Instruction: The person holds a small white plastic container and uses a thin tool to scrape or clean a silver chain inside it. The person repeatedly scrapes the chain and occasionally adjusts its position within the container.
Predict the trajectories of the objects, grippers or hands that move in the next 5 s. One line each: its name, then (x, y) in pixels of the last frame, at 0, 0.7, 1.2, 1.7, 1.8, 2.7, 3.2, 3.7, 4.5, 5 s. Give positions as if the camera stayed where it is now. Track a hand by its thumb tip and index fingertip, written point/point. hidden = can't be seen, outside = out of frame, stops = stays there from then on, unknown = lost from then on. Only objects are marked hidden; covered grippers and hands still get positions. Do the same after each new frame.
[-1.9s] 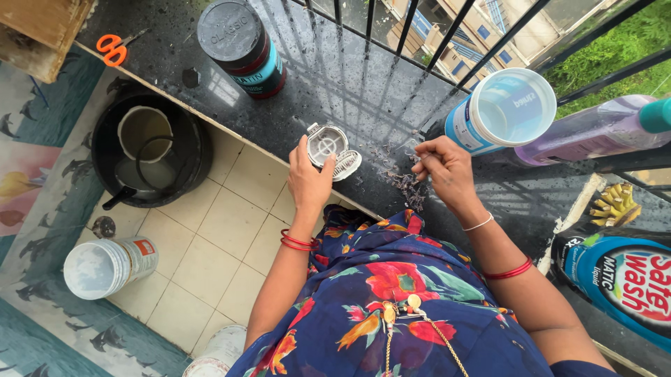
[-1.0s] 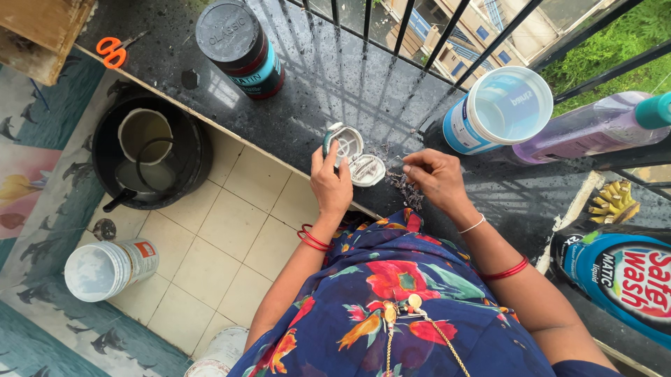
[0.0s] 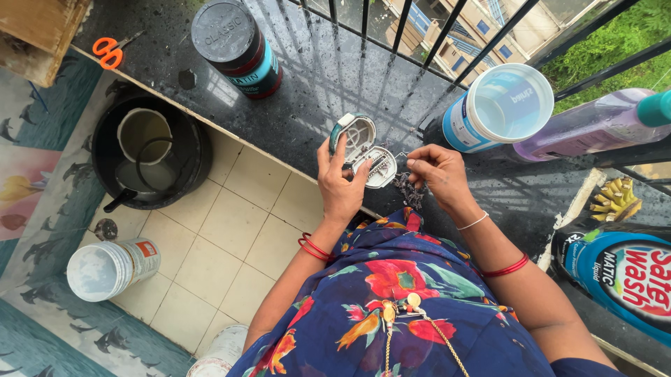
white hinged plastic container: (363, 153) (361, 154) (336, 144) (335, 146) (337, 147) (360, 148) (362, 149) (364, 149) stops
thin metal pin tool: (402, 156) (400, 166) (404, 166) (421, 143) (422, 145) (403, 154) (400, 161) stops
left hand: (369, 162)/(346, 131) (368, 160)/(344, 130) (340, 148)/(314, 127) (340, 152)/(314, 131) (341, 151)/(316, 131) (366, 158)/(341, 127) (368, 159)/(345, 127) (369, 160)/(347, 128) (373, 160)/(352, 127) (374, 160)/(353, 126)
right hand: (411, 162)/(408, 159) (413, 168)/(410, 166) (420, 167)/(417, 165) (430, 151)/(428, 147) (431, 153)/(428, 149) (411, 161)/(410, 159) (411, 168)/(407, 165) (419, 164)/(416, 160) (417, 167)/(413, 164) (414, 169)/(410, 165)

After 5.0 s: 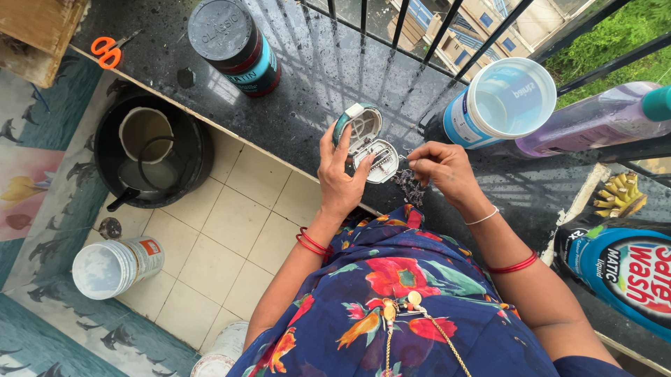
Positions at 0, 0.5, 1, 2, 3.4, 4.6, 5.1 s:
thin metal pin tool: (403, 158) (404, 160) (403, 158) (404, 152) (418, 153) (402, 150) (401, 153)
left hand: (373, 157)/(350, 122) (374, 157)/(352, 124) (375, 156)/(355, 123) (372, 156)/(352, 125) (363, 153)/(342, 122) stops
right hand: (414, 165)/(410, 161) (417, 166)/(412, 162) (414, 165)/(410, 162) (413, 160)/(412, 159) (428, 158)/(426, 153) (411, 158)/(408, 153) (412, 160)/(408, 156)

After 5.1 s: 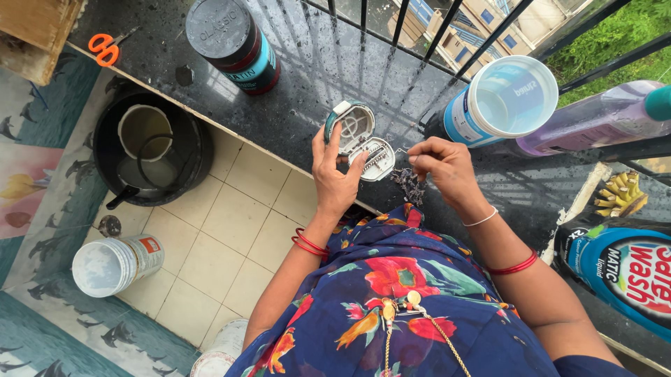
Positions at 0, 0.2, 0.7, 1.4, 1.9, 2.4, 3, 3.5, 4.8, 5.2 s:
thin metal pin tool: (403, 152) (407, 148) (417, 146) (404, 150) (400, 152) (402, 149) (399, 151) (404, 155) (405, 159) (419, 147)
right hand: (413, 159)/(410, 155) (418, 155)/(415, 152) (428, 153)/(425, 149) (413, 158)/(410, 154) (410, 160)/(407, 156) (411, 157)/(408, 153) (410, 159)/(408, 155) (417, 161)/(414, 157) (421, 163)/(418, 159) (429, 154)/(429, 151)

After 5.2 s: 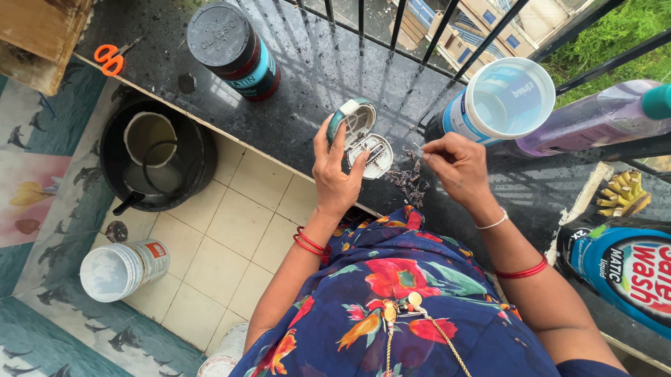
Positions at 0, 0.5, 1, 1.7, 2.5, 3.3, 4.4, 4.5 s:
thin metal pin tool: (417, 148) (399, 150) (404, 149) (403, 149) (403, 153) (403, 149) (396, 154) (396, 153)
right hand: (427, 154)/(426, 151) (409, 158)/(406, 153) (414, 157)/(412, 153) (414, 156)/(411, 153) (414, 159)/(411, 158) (412, 157)/(410, 154) (405, 164)/(401, 158) (405, 160)/(402, 157)

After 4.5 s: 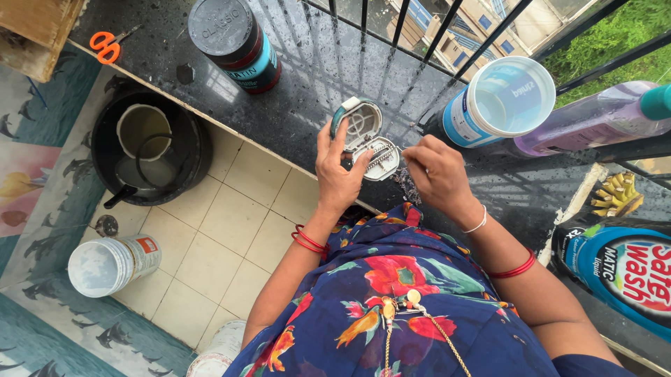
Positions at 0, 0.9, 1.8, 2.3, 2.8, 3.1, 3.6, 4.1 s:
left hand: (371, 152)/(348, 117) (369, 152)/(345, 116) (372, 153)/(350, 117) (373, 153)/(351, 117) (376, 153)/(358, 120) stops
right hand: (409, 158)/(405, 155) (414, 156)/(412, 153) (416, 156)/(415, 157) (418, 158)/(415, 158) stops

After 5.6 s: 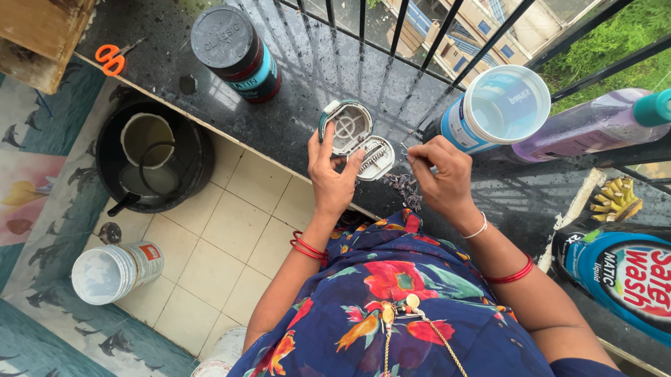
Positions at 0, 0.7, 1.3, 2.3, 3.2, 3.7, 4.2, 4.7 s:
white hinged plastic container: (356, 140) (359, 142) (371, 150) (365, 148) stops
thin metal pin tool: (405, 148) (395, 153) (395, 160) (396, 156) (398, 156) (403, 153) (395, 157) (390, 161)
left hand: (361, 151)/(333, 120) (363, 153)/(336, 120) (374, 162)/(356, 126) (368, 159)/(346, 125) stops
right hand: (413, 156)/(411, 152) (405, 163)/(400, 156) (404, 161)/(401, 159) (405, 164)/(402, 160) (409, 165)/(404, 161) (414, 162)/(410, 159) (404, 166)/(400, 159) (401, 171)/(394, 164)

